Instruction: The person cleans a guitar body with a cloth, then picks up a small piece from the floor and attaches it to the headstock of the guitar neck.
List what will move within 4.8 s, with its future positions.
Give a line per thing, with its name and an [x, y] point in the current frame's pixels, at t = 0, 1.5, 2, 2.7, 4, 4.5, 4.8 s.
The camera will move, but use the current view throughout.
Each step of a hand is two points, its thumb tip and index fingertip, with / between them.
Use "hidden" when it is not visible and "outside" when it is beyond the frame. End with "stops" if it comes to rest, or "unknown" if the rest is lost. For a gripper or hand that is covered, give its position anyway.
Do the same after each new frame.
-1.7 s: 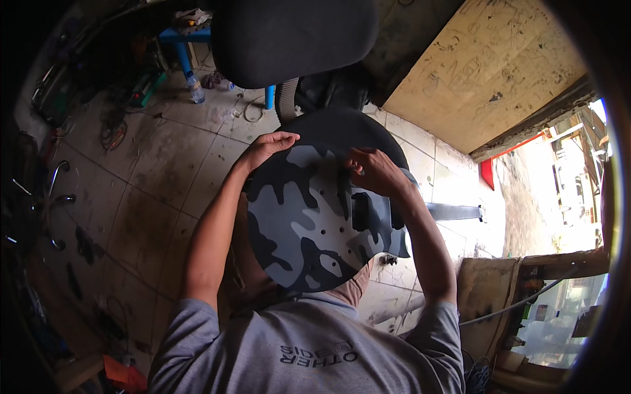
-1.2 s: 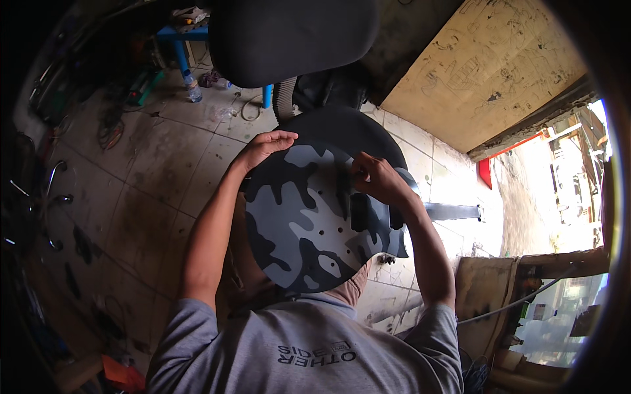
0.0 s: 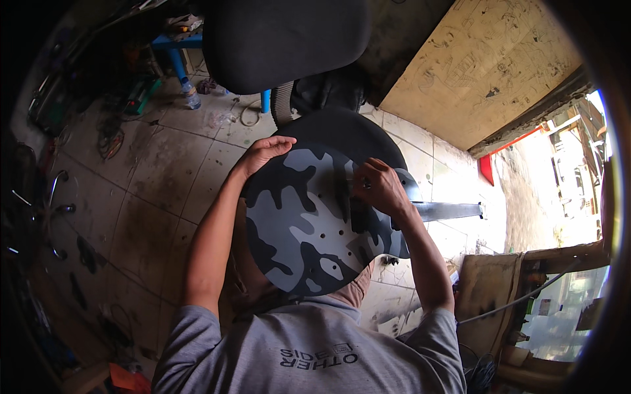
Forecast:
right hand: [358, 185]/[361, 181] [369, 191]/[370, 185] [379, 184]/[380, 183] [403, 165]/[406, 163] [369, 182]/[369, 178] [367, 174]/[372, 168] [390, 157]/[394, 155]

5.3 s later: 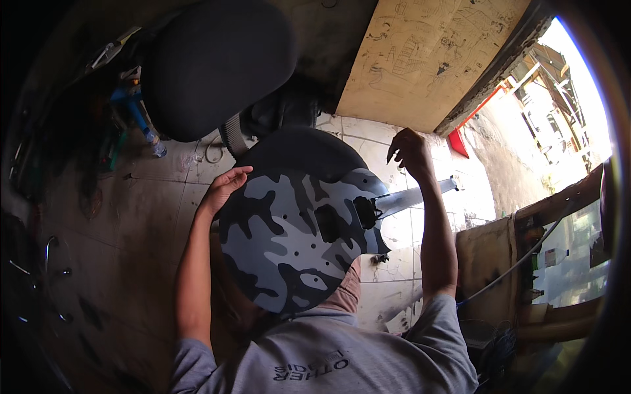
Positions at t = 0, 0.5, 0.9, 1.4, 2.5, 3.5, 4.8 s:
crumpled wad of gray masking tape: [393, 155] [443, 210] [421, 222] hidden [264, 254] hidden hidden
left hand: [245, 176]/[252, 170] [228, 179]/[230, 176] [257, 227]/[252, 189] [276, 264]/[283, 253] [246, 230]/[255, 242] [183, 214]/[198, 211] [220, 229]/[208, 217]
right hand: [399, 142]/[394, 145] [450, 213]/[451, 208] [430, 223]/[424, 212] [289, 284]/[278, 262] [304, 274]/[319, 236] [421, 248]/[422, 246] [348, 169]/[350, 170]

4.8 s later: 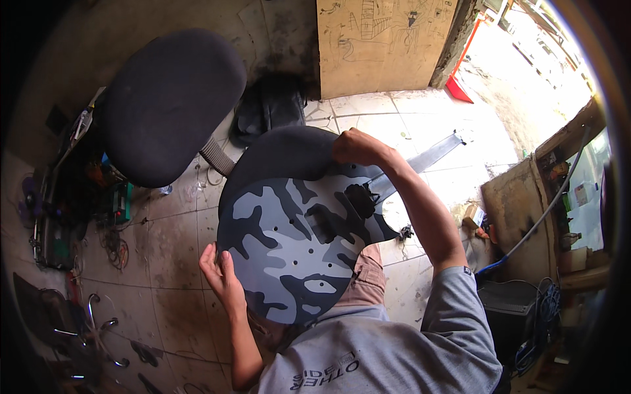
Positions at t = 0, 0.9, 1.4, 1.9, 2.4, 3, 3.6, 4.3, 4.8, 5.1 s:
crumpled wad of gray masking tape: hidden hidden [345, 156] hidden hidden [353, 153] [403, 118] [439, 229] [431, 221] [427, 227]
left hand: [223, 254]/[211, 245] [223, 253]/[214, 246] [224, 252]/[215, 245] [226, 252]/[216, 244] [224, 253]/[216, 244] [224, 253]/[216, 245] [221, 254]/[214, 246] [218, 260]/[220, 251] [219, 259]/[234, 254] [220, 258]/[232, 254]
right hand: [337, 157]/[340, 157] [343, 156]/[338, 155] [342, 156]/[342, 157] [347, 154]/[346, 148] [343, 149]/[351, 145] [354, 144]/[358, 146] [407, 108]/[407, 111] [439, 223]/[439, 222] [429, 219]/[430, 220] [423, 222]/[425, 224]

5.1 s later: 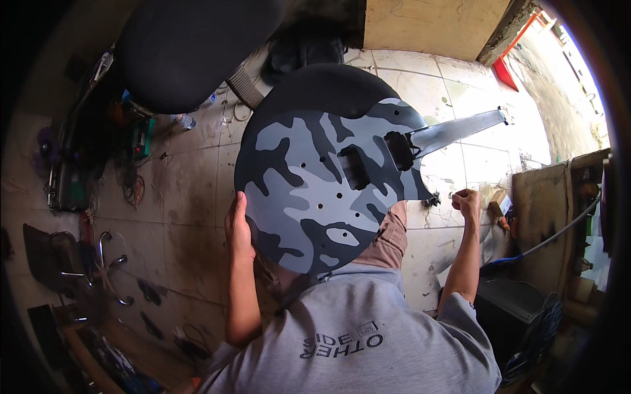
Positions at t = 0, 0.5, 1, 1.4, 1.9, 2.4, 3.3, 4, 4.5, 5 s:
left hand: [238, 192]/[252, 189] [274, 215]/[251, 189] [344, 261]/[337, 224] [235, 223]/[223, 212] [275, 239]/[290, 229] [274, 245]/[293, 232] [269, 243]/[289, 228] [254, 243]/[287, 221] [256, 243]/[292, 224] [257, 245]/[283, 230]
right hand: [454, 194]/[455, 196] [455, 196]/[459, 200] [458, 176]/[452, 182] [374, 226]/[367, 208] [343, 251]/[335, 226] [374, 207]/[381, 181] [339, 235]/[350, 189] [294, 272]/[288, 211] [316, 290]/[303, 257] [321, 291]/[320, 275]

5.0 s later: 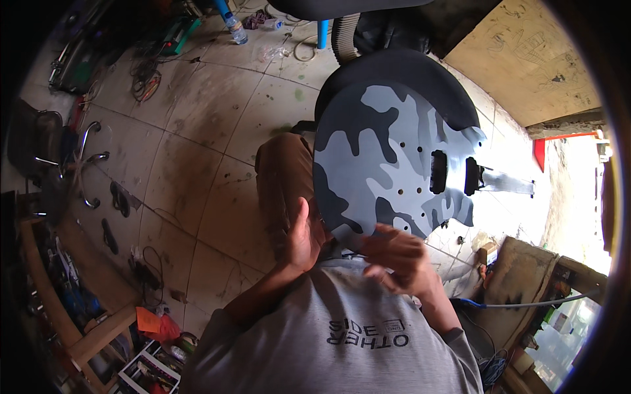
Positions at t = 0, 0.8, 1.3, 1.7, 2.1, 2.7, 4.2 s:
camouflage guitar with neck: [435, 171] [427, 171] [423, 169] [415, 162] [428, 153] [441, 152] [420, 143]
left hand: [302, 199]/[332, 193] [309, 197]/[307, 177] [298, 187]/[306, 178] [310, 153]/[317, 146] [263, 102]/[283, 86] [283, 31]/[320, 37] [267, 49]/[250, 47]
right hand: [366, 275]/[367, 258] [432, 232]/[454, 208] [465, 207]/[481, 197] [503, 174]/[489, 162] [515, 194]/[507, 176] [494, 212]/[488, 194] [480, 187]/[459, 167]

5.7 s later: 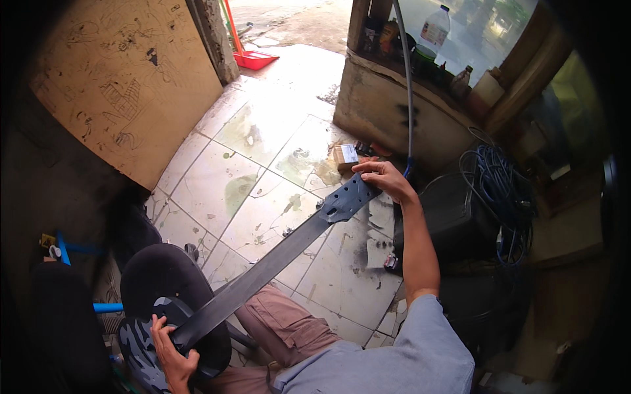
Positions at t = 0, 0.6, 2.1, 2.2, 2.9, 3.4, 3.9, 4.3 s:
camouflage guitar with neck: [212, 313] [222, 322] [221, 322] [222, 321] [227, 316] stops
left hand: [187, 353]/[172, 333] [189, 360]/[173, 336] [189, 356]/[174, 332] [193, 355]/[177, 326] [219, 330]/[209, 305] stops
right hand: [363, 177]/[354, 171] [381, 206]/[378, 200] [381, 197]/[381, 199] [382, 196]/[383, 198] [378, 196]/[378, 197] [362, 218]/[351, 210] [345, 224]/[342, 224] [358, 206]/[356, 203]

